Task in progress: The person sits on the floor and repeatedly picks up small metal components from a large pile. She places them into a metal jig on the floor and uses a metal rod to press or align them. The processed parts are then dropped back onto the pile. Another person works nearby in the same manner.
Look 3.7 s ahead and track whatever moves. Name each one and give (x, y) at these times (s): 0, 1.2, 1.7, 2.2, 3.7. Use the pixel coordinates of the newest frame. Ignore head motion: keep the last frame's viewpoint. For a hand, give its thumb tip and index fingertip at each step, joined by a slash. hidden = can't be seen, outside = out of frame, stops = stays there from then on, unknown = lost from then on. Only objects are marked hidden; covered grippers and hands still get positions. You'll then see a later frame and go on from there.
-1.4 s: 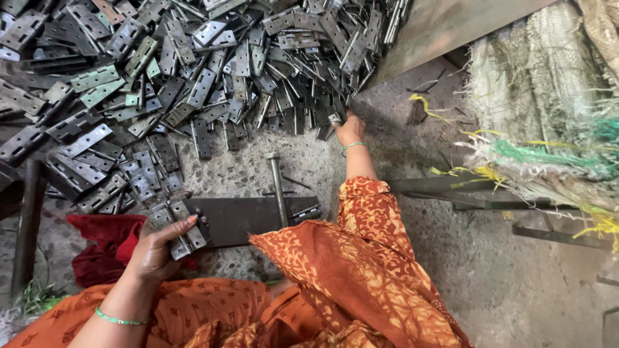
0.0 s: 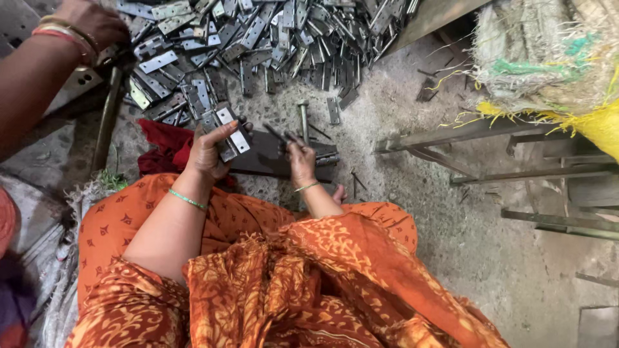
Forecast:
stack of metal hinges: (226, 132) (221, 132) (216, 142) (218, 144) (224, 152)
metal hinge leaf with pin: (280, 137) (279, 146) (271, 135) (267, 153) (261, 155)
left hand: (234, 125)/(235, 120) (229, 126)/(225, 116) (225, 132)/(223, 125) (231, 139)/(227, 129) (241, 155)/(238, 138)
right hand: (285, 141)/(282, 140) (283, 136)/(275, 140) (275, 145)/(271, 151) (269, 149)/(265, 156) (272, 157)/(268, 158)

